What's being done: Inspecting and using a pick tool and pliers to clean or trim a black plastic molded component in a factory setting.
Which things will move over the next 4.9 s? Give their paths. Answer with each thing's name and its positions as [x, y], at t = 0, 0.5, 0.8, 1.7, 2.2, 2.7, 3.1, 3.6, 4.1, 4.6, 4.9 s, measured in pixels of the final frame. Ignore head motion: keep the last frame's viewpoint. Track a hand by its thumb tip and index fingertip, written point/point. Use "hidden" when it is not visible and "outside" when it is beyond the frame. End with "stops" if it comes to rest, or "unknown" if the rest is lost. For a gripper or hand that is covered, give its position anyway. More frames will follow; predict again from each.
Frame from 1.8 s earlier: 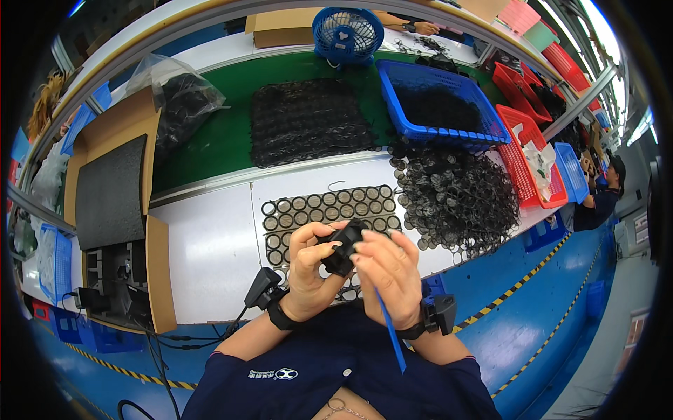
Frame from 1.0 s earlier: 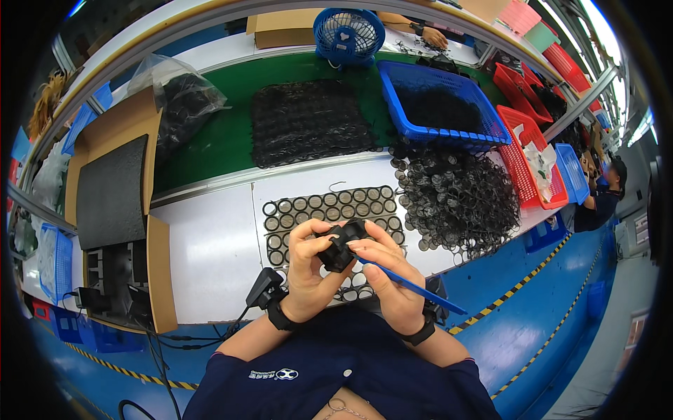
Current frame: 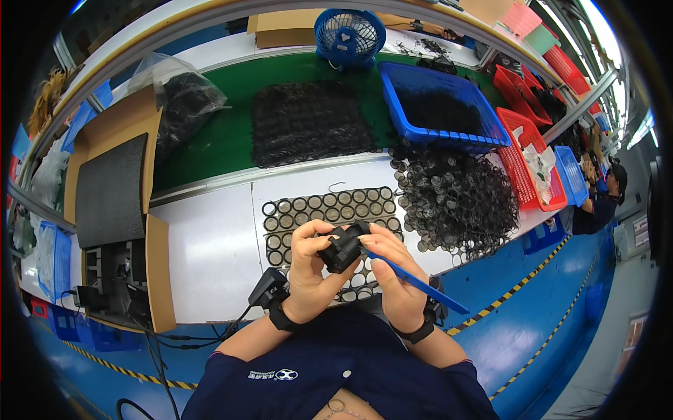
black plastic molded component: [343, 247] [343, 247] [343, 247] [342, 247] [342, 247] [341, 246] [341, 246] [343, 247] [348, 268] stops
right hand: [372, 263]/[368, 244] [365, 269]/[359, 254] [364, 269]/[359, 255] [365, 269]/[359, 255] [364, 270]/[359, 254] [363, 271]/[358, 255] [364, 270]/[358, 256] [366, 270]/[361, 256] [386, 265]/[383, 249] [378, 267]/[373, 251] [378, 264]/[373, 248]

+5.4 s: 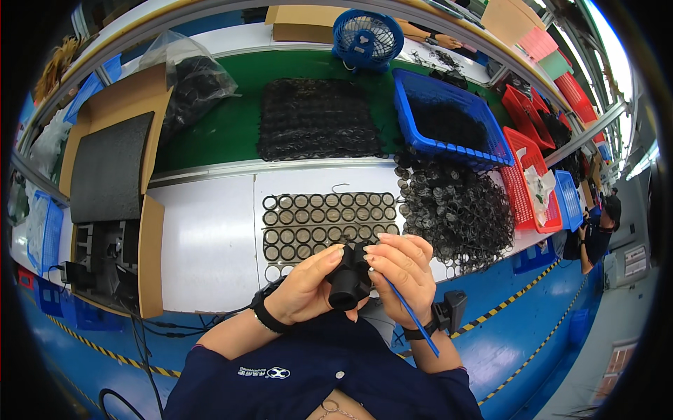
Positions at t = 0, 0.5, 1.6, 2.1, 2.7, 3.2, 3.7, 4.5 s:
black plastic molded component: [350, 276] [351, 271] [354, 253] [309, 235] [287, 176] [297, 183] [298, 187] [332, 229]
blue pick tool: [408, 310] [430, 284] [440, 285] [407, 226] [414, 227] stops
dark-handled scissors: hidden hidden hidden [473, 15] [473, 15] [471, 20] [469, 18] [380, 261]
left hand: [333, 249]/[361, 259] [330, 242]/[368, 254] [355, 280]/[346, 242] [312, 259]/[294, 220] [286, 197]/[266, 159] [299, 201]/[284, 172] [298, 204]/[286, 174] [332, 253]/[322, 222]
right hand: [370, 271]/[371, 259] [393, 262]/[391, 246] [401, 264]/[393, 258] [393, 242]/[398, 246] [490, 105]/[488, 89] [477, 28]/[478, 29] [477, 32]/[479, 35] [375, 289]/[391, 264]

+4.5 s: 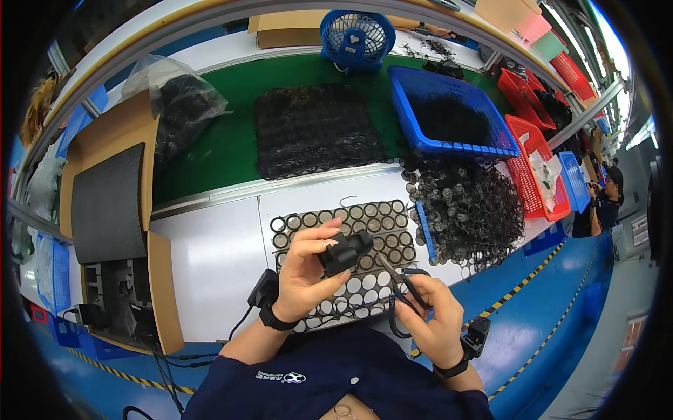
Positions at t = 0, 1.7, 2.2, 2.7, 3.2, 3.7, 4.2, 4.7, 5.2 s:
black plastic molded component: [346, 253] [355, 272] [355, 271] [355, 271] [360, 275] [354, 270] [356, 270] [332, 246] [340, 259]
dark-handled scissors: [401, 291] hidden hidden [395, 318] [396, 313] [395, 318] [394, 317] [442, 272] [450, 275]
left hand: [348, 276]/[335, 249] [361, 296]/[344, 273] [362, 294]/[345, 271] [362, 294]/[344, 272] [364, 297]/[349, 276] [362, 293]/[346, 271] [360, 293]/[346, 275] [304, 241]/[339, 236] [310, 244]/[350, 245]

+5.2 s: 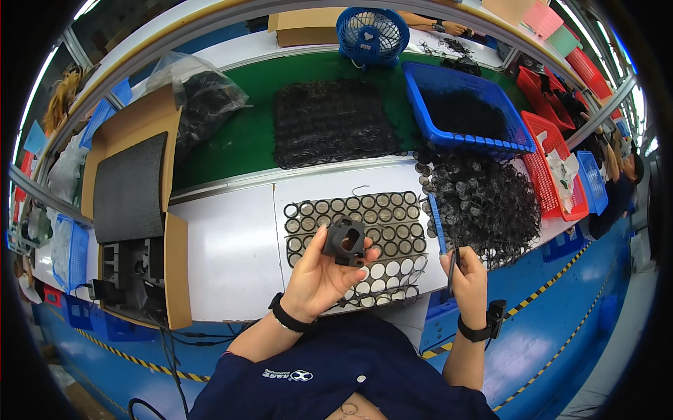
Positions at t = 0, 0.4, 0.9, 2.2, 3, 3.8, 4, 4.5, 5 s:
black plastic molded component: [345, 241] [355, 242] [368, 258] [360, 268] [359, 267] [361, 267] [362, 261] [368, 261] [362, 273]
dark-handled scissors: [454, 260] [428, 275] [403, 272] [403, 300] hidden [401, 298] [411, 290] [400, 273] [403, 271]
left hand: [317, 226]/[356, 227] [327, 228]/[361, 225] [358, 251]/[373, 233] [347, 262]/[373, 238] [349, 265]/[372, 242] [351, 264]/[372, 237] [347, 258]/[368, 231] [364, 280]/[369, 232] [364, 284]/[361, 254]
right hand: [441, 255]/[448, 260] [409, 275]/[415, 268] [387, 284]/[402, 255] [399, 319]/[414, 292] unknown

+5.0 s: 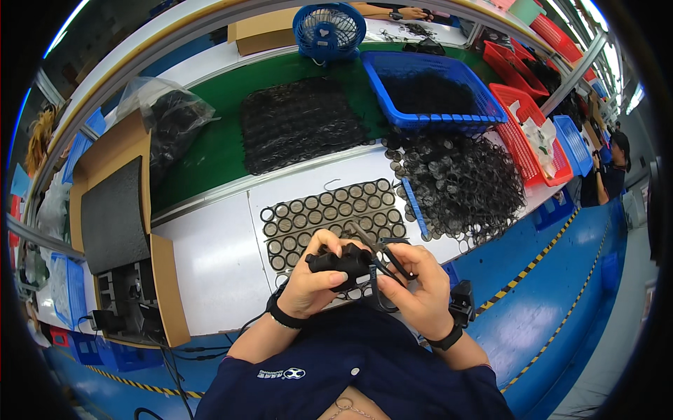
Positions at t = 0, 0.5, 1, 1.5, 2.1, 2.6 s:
black plastic molded component: [340, 267] [305, 253] [321, 251] [326, 271] [328, 276] [328, 277]
dark-handled scissors: [381, 260] [383, 274] [385, 284] [378, 293] [376, 296] [374, 298]
left hand: [342, 278]/[337, 249] [320, 275]/[286, 254] [298, 235]/[315, 210] [312, 241]/[341, 241] [318, 242]/[347, 247] [319, 246]/[347, 250]
right hand: [378, 281]/[389, 250] [377, 296]/[393, 269] [383, 304]/[393, 275] [379, 313]/[385, 285] [376, 315]/[383, 287] [378, 320]/[383, 290]

